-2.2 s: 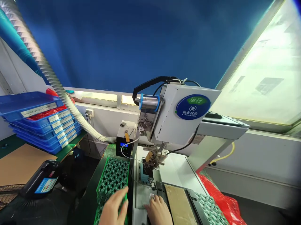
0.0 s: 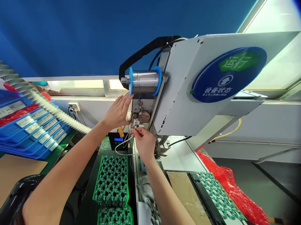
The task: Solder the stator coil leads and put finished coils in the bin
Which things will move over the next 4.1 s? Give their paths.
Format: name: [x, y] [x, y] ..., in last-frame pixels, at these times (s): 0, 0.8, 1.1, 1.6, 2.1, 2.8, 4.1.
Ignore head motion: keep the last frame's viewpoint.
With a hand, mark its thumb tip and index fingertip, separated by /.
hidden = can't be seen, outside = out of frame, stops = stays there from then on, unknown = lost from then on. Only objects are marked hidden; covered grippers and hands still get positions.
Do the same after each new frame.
left hand: [130, 119]/[133, 95] [135, 121]/[136, 95] [134, 120]/[135, 95] [135, 121]/[136, 96] [137, 124]/[136, 95] [138, 121]/[134, 96] [135, 120]/[133, 96]
right hand: [134, 129]/[132, 132] [135, 130]/[133, 133] [135, 129]/[132, 132] [135, 131]/[131, 130] [135, 131]/[134, 129] [133, 136]/[134, 140] [133, 136]/[130, 136]

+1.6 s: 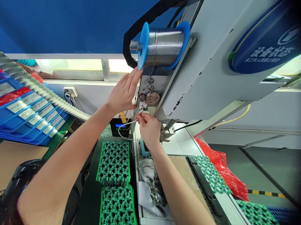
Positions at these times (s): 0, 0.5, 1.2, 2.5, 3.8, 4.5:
right hand: [139, 116]/[135, 115] [139, 116]/[137, 114] [137, 121]/[137, 125] [137, 121]/[133, 122] [139, 117]/[133, 116] [140, 120]/[140, 106]

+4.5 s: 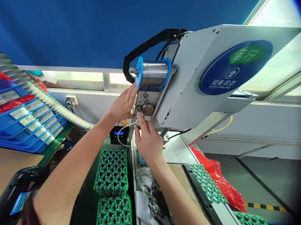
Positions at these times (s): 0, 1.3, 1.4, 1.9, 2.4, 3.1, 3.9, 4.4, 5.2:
small metal tweezers: hidden hidden hidden hidden hidden hidden hidden [155, 211] [160, 191]
pair of white work gloves: [148, 197] [148, 197] [148, 197] [148, 197] [148, 197] [148, 197] [153, 205] [138, 218] outside
right hand: [138, 128]/[138, 116] [137, 126]/[133, 126] [136, 127]/[132, 126] [135, 131]/[130, 130] [134, 139]/[130, 138] [137, 147]/[136, 141] outside outside [159, 188]/[160, 197]

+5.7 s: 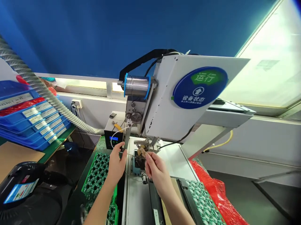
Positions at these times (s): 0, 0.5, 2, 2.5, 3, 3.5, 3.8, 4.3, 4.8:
small metal tweezers: [143, 153] [130, 138] [130, 139] [131, 142] [136, 199] [131, 213] stops
left hand: [126, 149]/[125, 142] [127, 136]/[130, 133] [126, 138]/[129, 144] [127, 140]/[130, 144] [114, 166]/[118, 169] [114, 175]/[118, 174] [122, 163]/[126, 162] [120, 155]/[123, 155] [113, 147]/[116, 147]
right hand: [146, 153]/[144, 159] [132, 140]/[133, 148] [131, 138]/[134, 147] [133, 141]/[135, 150] [136, 196]/[135, 196] unknown

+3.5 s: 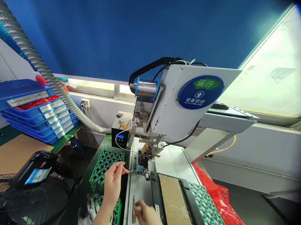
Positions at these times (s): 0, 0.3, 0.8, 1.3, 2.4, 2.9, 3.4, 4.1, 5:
white solder feed tube: [115, 139] [115, 139] [115, 139] [117, 135] [115, 175] [119, 185] [118, 182] [117, 176] [118, 174]
left hand: [122, 165]/[125, 165] [129, 155]/[132, 155] [126, 149]/[129, 150] [121, 141]/[123, 142] unknown

